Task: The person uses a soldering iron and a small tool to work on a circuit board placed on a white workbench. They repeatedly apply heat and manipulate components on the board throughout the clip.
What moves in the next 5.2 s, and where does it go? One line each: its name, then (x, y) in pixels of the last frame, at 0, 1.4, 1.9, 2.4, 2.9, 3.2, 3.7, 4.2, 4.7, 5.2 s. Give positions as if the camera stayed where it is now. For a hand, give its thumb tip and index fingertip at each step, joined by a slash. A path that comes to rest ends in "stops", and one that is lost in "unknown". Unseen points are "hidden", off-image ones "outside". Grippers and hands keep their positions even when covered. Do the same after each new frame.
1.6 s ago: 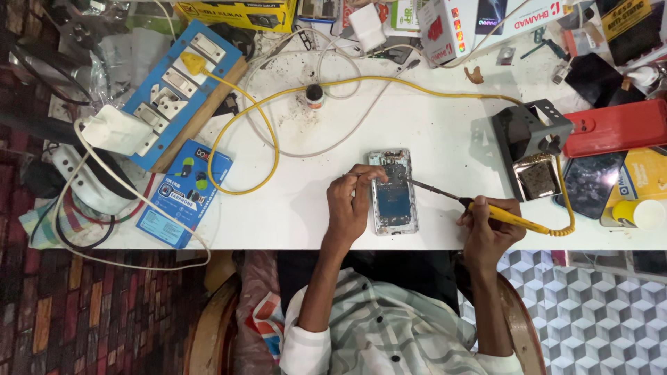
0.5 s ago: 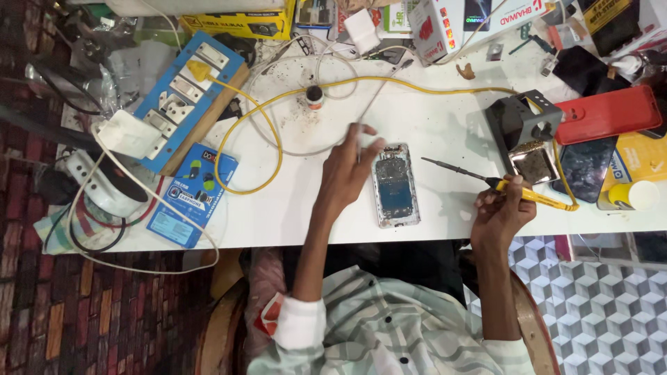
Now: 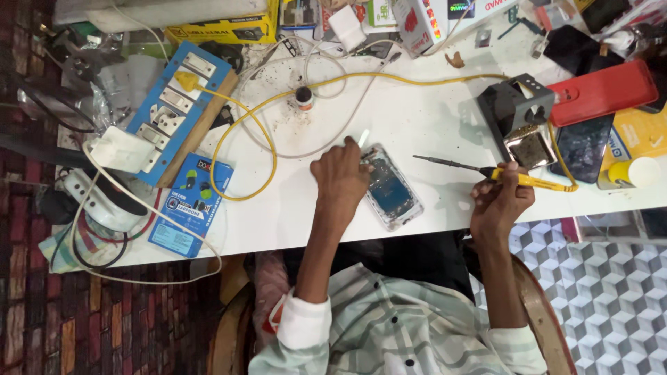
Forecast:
yellow soldering iron: (494, 173) (475, 171) (477, 171) (477, 171) (467, 170) (464, 171) stops
opened smartphone with exposed circuit board: (389, 186) (390, 170) stops
thin metal tweezers: (361, 143) (340, 163) (346, 162) (351, 167) stops
left hand: (369, 165)/(350, 139) (332, 153)/(341, 153) (338, 150)/(350, 157) (350, 158)/(357, 164) (351, 159)/(359, 167) stops
right hand: (517, 165)/(502, 169) (489, 158)/(476, 165) (497, 159)/(479, 168) (484, 155)/(477, 169) (477, 154)/(469, 168) (474, 155)/(465, 168) (467, 155)/(460, 169) stops

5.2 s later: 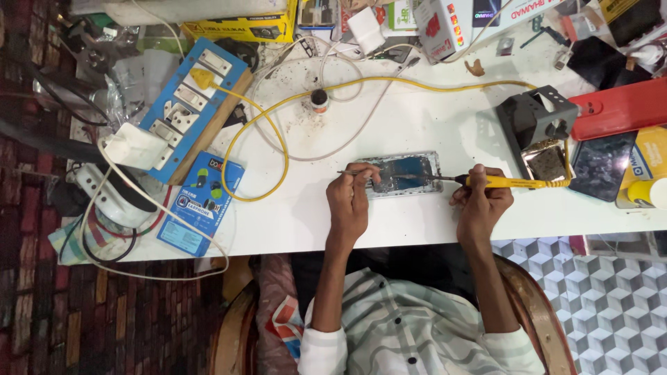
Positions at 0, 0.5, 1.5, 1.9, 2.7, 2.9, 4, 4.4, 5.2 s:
yellow soldering iron: (474, 180) (472, 182) (470, 180) (468, 182) (470, 191) (473, 190) (497, 188) (492, 185) (477, 185)
right hand: (481, 165)/(472, 177) (481, 166)/(469, 178) (475, 166)/(465, 176) (468, 170)/(466, 181) (473, 176)/(466, 186) (479, 175)/(469, 187) (510, 177)/(495, 186) (506, 173)/(491, 182) (481, 173)/(469, 178)

